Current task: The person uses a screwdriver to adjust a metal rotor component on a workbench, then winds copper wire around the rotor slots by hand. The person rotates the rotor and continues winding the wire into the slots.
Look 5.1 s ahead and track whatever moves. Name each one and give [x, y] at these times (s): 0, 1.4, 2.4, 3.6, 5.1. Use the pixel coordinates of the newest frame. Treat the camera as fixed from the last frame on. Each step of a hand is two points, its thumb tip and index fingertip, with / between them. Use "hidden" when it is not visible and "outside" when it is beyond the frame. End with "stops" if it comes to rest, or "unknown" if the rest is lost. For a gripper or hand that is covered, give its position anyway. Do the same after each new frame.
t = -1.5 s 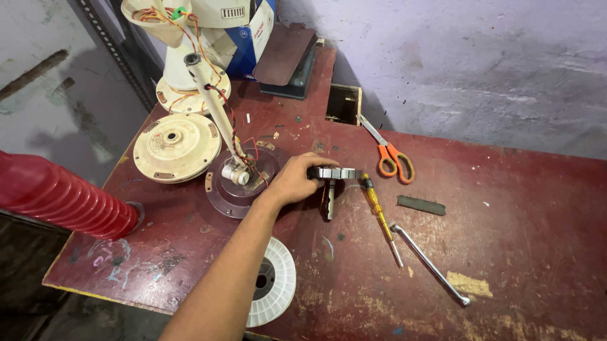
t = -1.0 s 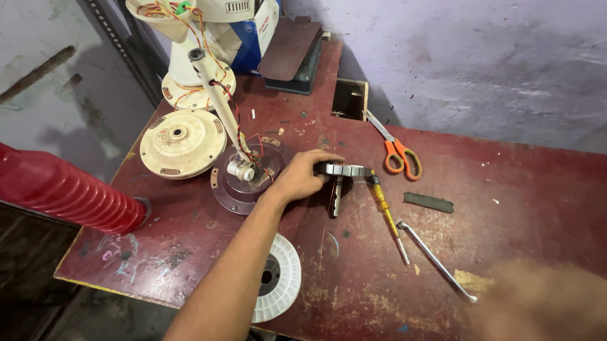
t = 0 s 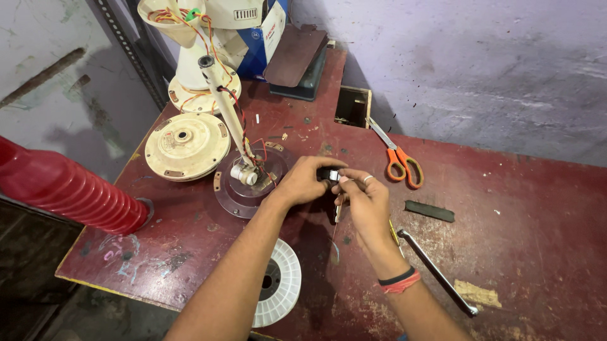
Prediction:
thin copper wire strand: [334, 235] [346, 217] [348, 241] [340, 251] [375, 257]
left hand: [327, 182]/[344, 165] [331, 182]/[348, 169] [338, 185]/[349, 169] [331, 186]/[349, 166] [342, 185]/[349, 168]
right hand: [344, 179]/[339, 171] [347, 190]/[341, 194] [363, 250]/[355, 257] [355, 245]/[349, 246] [379, 215]/[374, 209]

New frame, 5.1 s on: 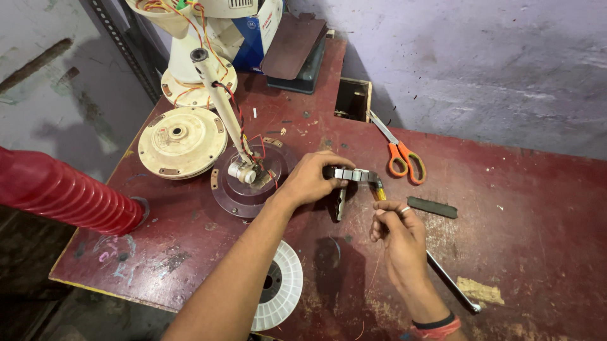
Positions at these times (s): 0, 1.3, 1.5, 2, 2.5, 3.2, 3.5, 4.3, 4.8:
thin copper wire strand: [378, 258] [346, 198] [350, 207] [356, 237] [348, 208] [357, 241] [354, 242] [344, 209] [371, 241]
right hand: [382, 214]/[377, 208] [350, 193]/[347, 195] [361, 215]/[356, 219] [379, 310]/[372, 315] [349, 197]/[345, 200] [388, 328]/[380, 330] [391, 332]/[383, 329] [348, 192]/[343, 181] [376, 184]/[369, 178]

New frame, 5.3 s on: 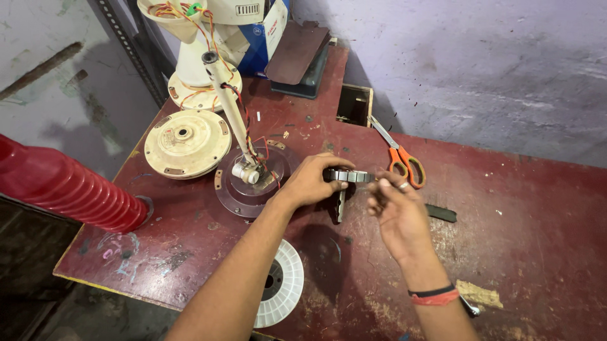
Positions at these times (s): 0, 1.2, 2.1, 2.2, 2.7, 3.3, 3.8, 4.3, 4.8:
white spool of copper wire: [271, 281] [271, 281] [271, 281] [271, 281] [271, 281] [275, 270] [315, 230] [288, 272] [269, 237]
thin copper wire strand: [366, 194] [348, 196] [349, 212] [348, 218] [351, 253] hidden hidden hidden hidden
left hand: [346, 186]/[352, 166] [340, 187]/[346, 169] [340, 185]/[345, 169] [344, 188]/[346, 168] [320, 233]/[315, 204] [286, 293]/[290, 225] [296, 268]/[293, 207] [237, 302]/[236, 237] [291, 259]/[268, 206]
right hand: [386, 187]/[381, 179] [349, 190]/[347, 193] [406, 328]/[402, 322] [409, 331]/[405, 322] [321, 338]/[318, 317] [342, 310]/[339, 309] [313, 304]/[310, 297] [324, 275]/[319, 263] [314, 278]/[307, 263]

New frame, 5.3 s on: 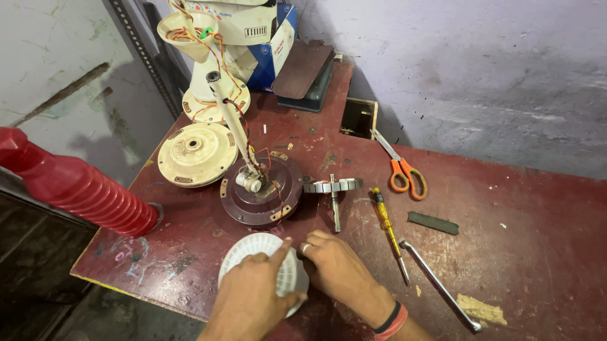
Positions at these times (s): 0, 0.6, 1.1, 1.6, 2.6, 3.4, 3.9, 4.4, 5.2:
metal rotor with shaft: [334, 187] [334, 187] [348, 187] [343, 187] [339, 189] [336, 191] stops
thin copper wire strand: [287, 232] [305, 228] [338, 210] [316, 235] [309, 222] [335, 275] [336, 268] [341, 249] [337, 256]
left hand: [300, 303]/[287, 235] [296, 265]/[276, 233] [335, 200]/[340, 175] [328, 192]/[338, 174] [320, 199]/[333, 181] [330, 200]/[340, 182] stops
right hand: [313, 266]/[309, 259] [328, 215]/[327, 190] [361, 203]/[370, 181] [328, 210]/[329, 204] [322, 200]/[324, 187] [354, 238]/[350, 237] [353, 207]/[345, 208] [344, 207]/[341, 208] [346, 284]/[339, 287]

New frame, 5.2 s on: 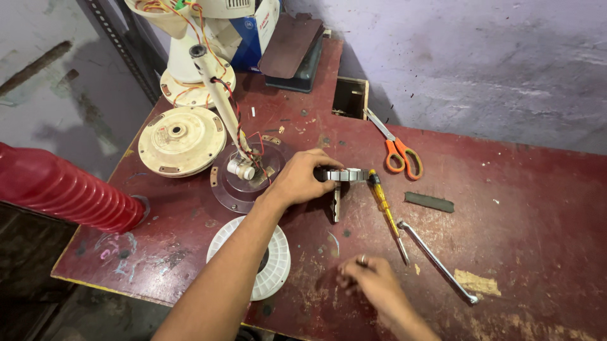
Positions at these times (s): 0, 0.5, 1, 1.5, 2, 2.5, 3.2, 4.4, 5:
thin copper wire strand: [337, 239] [338, 238] [339, 232] [331, 262] [334, 254] [323, 239] [363, 205] [342, 205] [344, 245]
right hand: [347, 266]/[340, 269] [339, 189]/[338, 191] [345, 247]/[340, 252] [339, 269]/[334, 273] [338, 211]/[334, 205] [344, 190]/[347, 165] [374, 240]/[371, 234] [348, 203]/[341, 208] [354, 283]/[342, 293]

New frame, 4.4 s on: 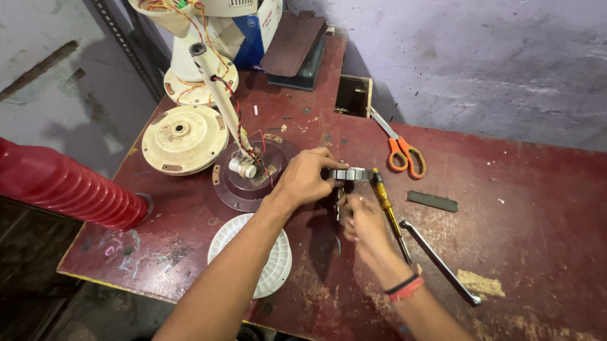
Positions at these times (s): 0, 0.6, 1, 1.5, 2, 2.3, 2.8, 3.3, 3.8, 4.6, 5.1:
thin copper wire strand: [343, 204] [346, 244] [343, 254] [344, 233] [332, 242] [333, 249] [337, 218] [357, 285] [340, 259] [349, 247] [331, 233]
right hand: [350, 202]/[343, 207] [355, 282]/[343, 292] [348, 197]/[340, 198] [352, 264]/[345, 270] [348, 279]/[340, 279] [341, 212]/[338, 207] [338, 187]/[333, 177] [364, 240]/[356, 235] [346, 191]/[341, 193] [359, 313]/[354, 318] [341, 189]/[335, 189]

